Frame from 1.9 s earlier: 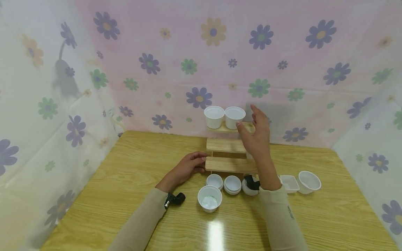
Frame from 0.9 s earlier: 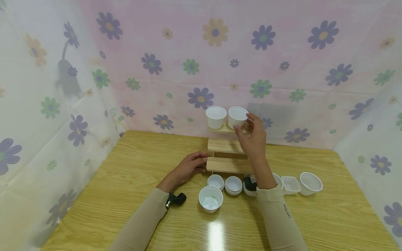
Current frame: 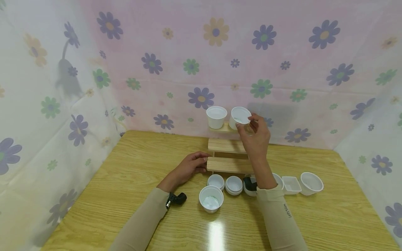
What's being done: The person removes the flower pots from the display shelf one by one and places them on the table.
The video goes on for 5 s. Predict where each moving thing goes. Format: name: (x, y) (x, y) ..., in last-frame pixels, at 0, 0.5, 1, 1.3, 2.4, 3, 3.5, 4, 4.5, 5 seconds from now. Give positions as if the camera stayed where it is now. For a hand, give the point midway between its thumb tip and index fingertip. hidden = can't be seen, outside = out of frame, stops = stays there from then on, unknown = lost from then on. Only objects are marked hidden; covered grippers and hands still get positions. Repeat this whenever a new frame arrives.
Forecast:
round white plastic flower pot: (241, 117) (241, 119) (241, 126) (239, 131) (238, 159) (238, 179) (238, 192) (237, 202) stops
right hand: (239, 121) (241, 124) (241, 130) (239, 137) (239, 167) (241, 188) (240, 204) (240, 214) stops

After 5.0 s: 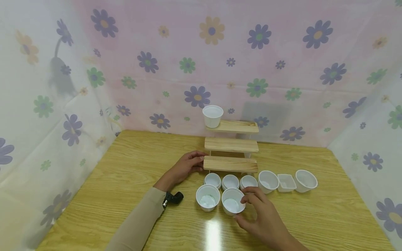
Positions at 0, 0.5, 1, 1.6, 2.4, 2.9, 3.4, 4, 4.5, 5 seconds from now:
right hand: (234, 211) (240, 198) (239, 183) (235, 169) (228, 143) (224, 136) (224, 133) (218, 119) (209, 112) (206, 112)

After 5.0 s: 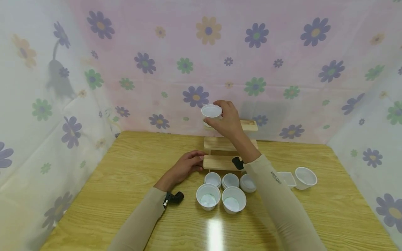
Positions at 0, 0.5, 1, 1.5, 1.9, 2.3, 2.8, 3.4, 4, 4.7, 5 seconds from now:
round white plastic flower pot: (211, 114) (211, 115) (213, 115) (219, 122) (225, 131) (231, 141) (237, 150) (241, 160) (251, 167) (259, 182) (261, 187)
right hand: (205, 112) (205, 113) (207, 113) (213, 120) (219, 130) (225, 140) (231, 149) (237, 159) (245, 165) (251, 180) (255, 186)

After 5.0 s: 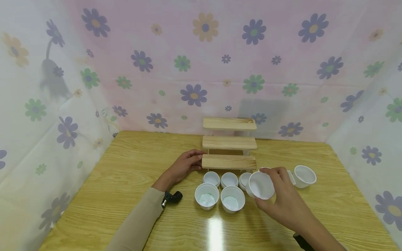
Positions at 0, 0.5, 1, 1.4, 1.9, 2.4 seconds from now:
round white plastic flower pot: (260, 186) (261, 194) (261, 200) stops
right hand: (253, 185) (254, 193) (252, 199) stops

